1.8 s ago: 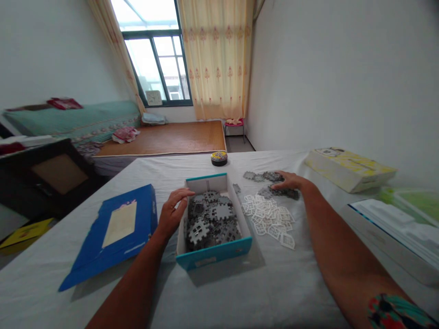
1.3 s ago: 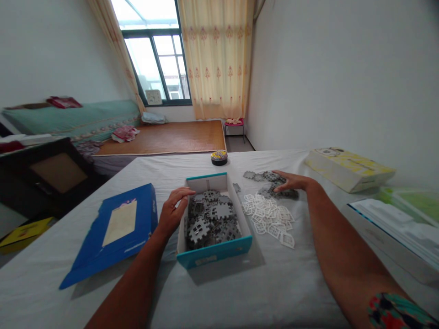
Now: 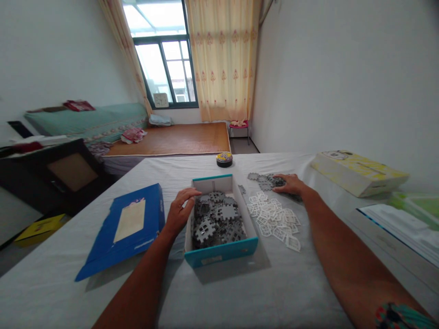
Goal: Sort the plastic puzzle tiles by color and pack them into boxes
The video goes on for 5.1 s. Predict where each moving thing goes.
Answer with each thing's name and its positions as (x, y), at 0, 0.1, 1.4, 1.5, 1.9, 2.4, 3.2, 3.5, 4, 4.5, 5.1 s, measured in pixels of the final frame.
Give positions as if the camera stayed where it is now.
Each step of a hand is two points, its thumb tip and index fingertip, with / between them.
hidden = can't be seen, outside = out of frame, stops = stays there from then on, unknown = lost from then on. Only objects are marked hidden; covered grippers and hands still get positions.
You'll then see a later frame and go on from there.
handful of gray puzzle tiles: (278, 183) (278, 183) (225, 215) (225, 215) (225, 215) (225, 215) (225, 215) (225, 215) hidden hidden hidden
few gray square tiles: (254, 176) (254, 176) (254, 176) (254, 176) (253, 176) (253, 175) (274, 171) (242, 167) (206, 232) stops
bunch of dark gray tiles: hidden hidden (291, 185) (291, 185) (291, 185) (291, 185) (291, 185) (291, 185) (291, 185) (303, 190) (289, 186)
left hand: (193, 198)/(201, 196) (194, 198)/(201, 196) (189, 196)/(196, 187) (191, 196)/(197, 188) stops
right hand: (274, 190)/(274, 178) (274, 190)/(274, 178) (210, 225)/(201, 195) (218, 223)/(206, 193) (236, 182)/(233, 174) (249, 182)/(246, 172) (274, 175)/(272, 166) (240, 180)/(239, 162) (289, 195)/(285, 174) (286, 195)/(288, 184) (284, 196)/(282, 188)

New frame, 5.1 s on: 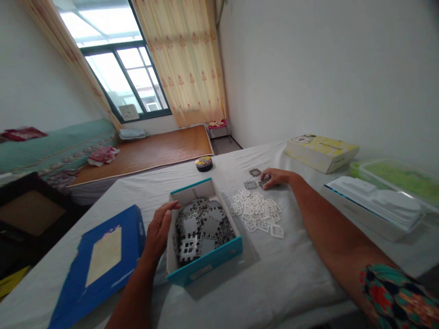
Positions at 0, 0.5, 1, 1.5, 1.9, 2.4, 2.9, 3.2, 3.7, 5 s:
teal shoebox: (202, 232) (202, 232) (202, 232) (202, 232) (202, 232) (202, 232) (202, 232) (202, 232) (202, 232) (208, 221)
blue box lid: (103, 261) (103, 261) (103, 261) (103, 261) (103, 261) (103, 261) (104, 260) (139, 213) (204, 221) (204, 199)
bunch of dark gray tiles: (265, 179) (256, 173) (213, 175) (204, 201) (204, 201) hidden hidden hidden hidden hidden
single gray tile: (250, 185) (250, 185) (250, 184) (250, 184) (212, 188) hidden hidden hidden hidden hidden
left hand: (170, 212)/(177, 204) (171, 213)/(177, 204) (170, 213)/(177, 204) (171, 213)/(177, 204) (170, 213)/(177, 204) (135, 231)/(139, 218) (96, 307)/(109, 278) (114, 246)/(121, 221) (210, 262)/(217, 244) (203, 265)/(190, 232)
right hand: (266, 188)/(263, 181) (254, 177)/(256, 170) (211, 173)/(211, 164) (255, 188)/(249, 182) (218, 186)/(218, 180) (205, 272)/(199, 260) (243, 275)/(235, 264) (259, 299)/(248, 287) (273, 317)/(261, 308) (249, 210)/(246, 193)

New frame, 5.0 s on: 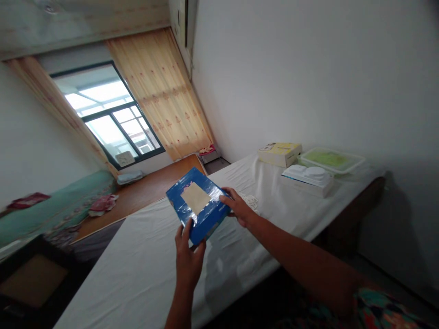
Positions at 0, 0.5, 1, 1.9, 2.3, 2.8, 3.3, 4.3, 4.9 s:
teal shoebox: (204, 218) (247, 174) (257, 171) stops
blue box lid: (198, 201) (242, 161) (256, 161) stops
round black tin: (200, 188) (200, 188) (200, 188) (197, 189) (196, 203) (205, 222) (205, 215) (208, 217) (209, 218)
round yellow tin lid: (198, 183) (198, 183) (198, 183) (195, 185) (193, 197) (205, 213) (225, 205) (261, 192) (261, 192)
handful of white puzzle tiles: (252, 202) (252, 202) (252, 202) (252, 202) (252, 202) (252, 202) (252, 202) (232, 207) (231, 210)
left hand: (202, 238)/(192, 221) (206, 217)/(205, 206) (195, 219)/(197, 213) (195, 227)/(199, 216) (198, 222)/(185, 211) (212, 230)/(197, 210) (208, 221)/(194, 207) (211, 225)/(199, 210) (212, 226)/(199, 210)
right hand: (221, 196)/(221, 190) (256, 157)/(258, 158) (263, 154)/(264, 151) (193, 186)/(195, 183) (194, 205)/(192, 192) (204, 225)/(204, 207) unknown

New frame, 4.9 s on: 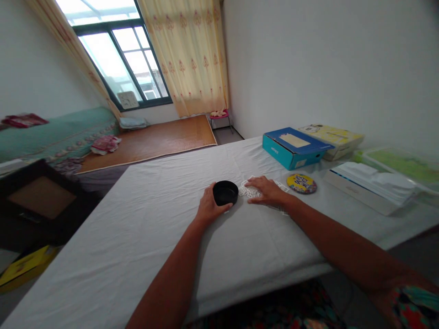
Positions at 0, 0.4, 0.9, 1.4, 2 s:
handful of white puzzle tiles: (252, 191) (251, 187) (236, 183) (230, 196) (227, 195)
right hand: (250, 200)/(246, 186) (256, 189)/(249, 185) (240, 185)/(234, 183) (234, 175)/(230, 174) (262, 207)/(261, 178)

